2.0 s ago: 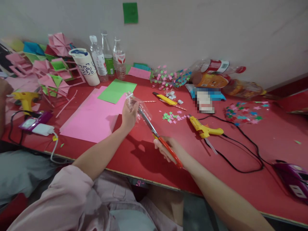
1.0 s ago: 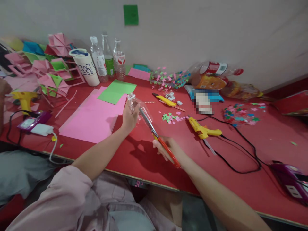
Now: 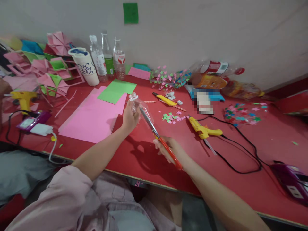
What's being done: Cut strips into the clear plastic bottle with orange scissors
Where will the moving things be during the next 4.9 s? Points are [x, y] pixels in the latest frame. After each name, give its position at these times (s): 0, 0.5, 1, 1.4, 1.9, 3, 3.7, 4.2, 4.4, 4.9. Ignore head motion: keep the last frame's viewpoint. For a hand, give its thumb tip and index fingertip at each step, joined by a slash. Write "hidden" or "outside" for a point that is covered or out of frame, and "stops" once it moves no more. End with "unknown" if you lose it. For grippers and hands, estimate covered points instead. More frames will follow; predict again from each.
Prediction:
clear plastic bottle top: [139, 110] [139, 110] [140, 110] [140, 110] [141, 111] [143, 112] [143, 112] [133, 104] [143, 111] [152, 117]
orange-handled scissors: [159, 137] [159, 136] [159, 137] [158, 136] [160, 137] [160, 134] [159, 135] [159, 135] [168, 126] [167, 126]
right hand: [149, 138]/[159, 148] [148, 137]/[156, 147] [148, 137]/[158, 148] [148, 136]/[156, 147] [150, 136]/[155, 147] [150, 134]/[158, 146] [148, 136]/[158, 145] [151, 136]/[157, 146] [157, 128]/[164, 138] [157, 127]/[164, 136]

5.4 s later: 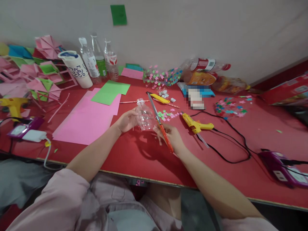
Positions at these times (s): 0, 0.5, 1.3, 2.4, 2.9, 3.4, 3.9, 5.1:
clear plastic bottle top: [145, 116] [134, 109] [122, 104] [124, 104] [124, 104] [123, 103] [125, 104] hidden
orange-handled scissors: [160, 123] [159, 126] [152, 132] [151, 133] [151, 134] [151, 135] [152, 134] [148, 130]
left hand: [139, 113]/[147, 104] [139, 105]/[134, 103] [124, 97]/[121, 99] [126, 97]/[122, 99] [125, 96]/[120, 97] stops
right hand: [150, 126]/[158, 133] [149, 129]/[156, 137] [144, 140]/[158, 143] [143, 141]/[157, 144] [142, 138]/[154, 145] [141, 138]/[154, 145] [143, 137]/[154, 146] [139, 134]/[147, 143]

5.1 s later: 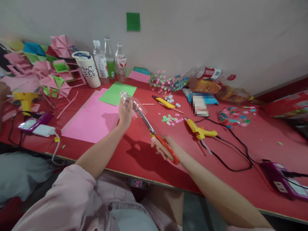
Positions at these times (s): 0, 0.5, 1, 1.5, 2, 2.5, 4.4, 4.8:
clear plastic bottle top: hidden [127, 102] [131, 104] [134, 106] [134, 106] [136, 108] [139, 109] [139, 109]
orange-handled scissors: [154, 133] [148, 128] [151, 131] [151, 132] [151, 132] [153, 132] stops
right hand: [146, 137]/[152, 146] [140, 130]/[148, 140] [144, 135]/[152, 143] [144, 134]/[151, 144] [143, 134]/[152, 143] [144, 132]/[152, 143] stops

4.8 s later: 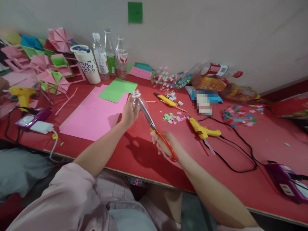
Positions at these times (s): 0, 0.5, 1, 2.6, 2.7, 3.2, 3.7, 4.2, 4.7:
clear plastic bottle top: [140, 107] [142, 108] [142, 108] [152, 115] [152, 115] [150, 116] [149, 115] [126, 100] [130, 102]
orange-handled scissors: [156, 129] [157, 129] [156, 129] [174, 115] [175, 115] [171, 117] [167, 118] [153, 131] [152, 131]
left hand: [141, 101]/[137, 100] [142, 107]/[141, 104] [142, 108]/[140, 105] [151, 124]/[153, 107] [150, 118]/[153, 107] [147, 112]/[153, 107] [153, 111]/[151, 110] [125, 93]/[124, 95] [130, 93]/[128, 96]
right hand: [145, 130]/[154, 142] [148, 128]/[156, 141] [146, 130]/[155, 140] [160, 115]/[164, 124] [161, 115]/[166, 123] [158, 118]/[163, 125] [155, 119]/[160, 125] [144, 138]/[158, 141] [143, 138]/[157, 143]

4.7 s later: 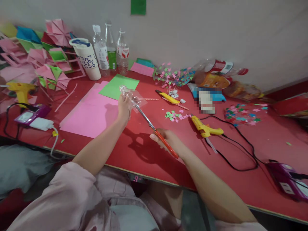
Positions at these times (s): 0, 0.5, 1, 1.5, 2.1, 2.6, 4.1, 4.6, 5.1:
clear plastic bottle top: [132, 99] [131, 98] [132, 98] [130, 98] [132, 98] [133, 98] [136, 100] [139, 102] [138, 102]
right hand: [145, 136]/[158, 141] [145, 136]/[158, 141] [145, 133]/[156, 141] [144, 133]/[156, 141] [146, 133]/[155, 141] [146, 131]/[154, 141] stops

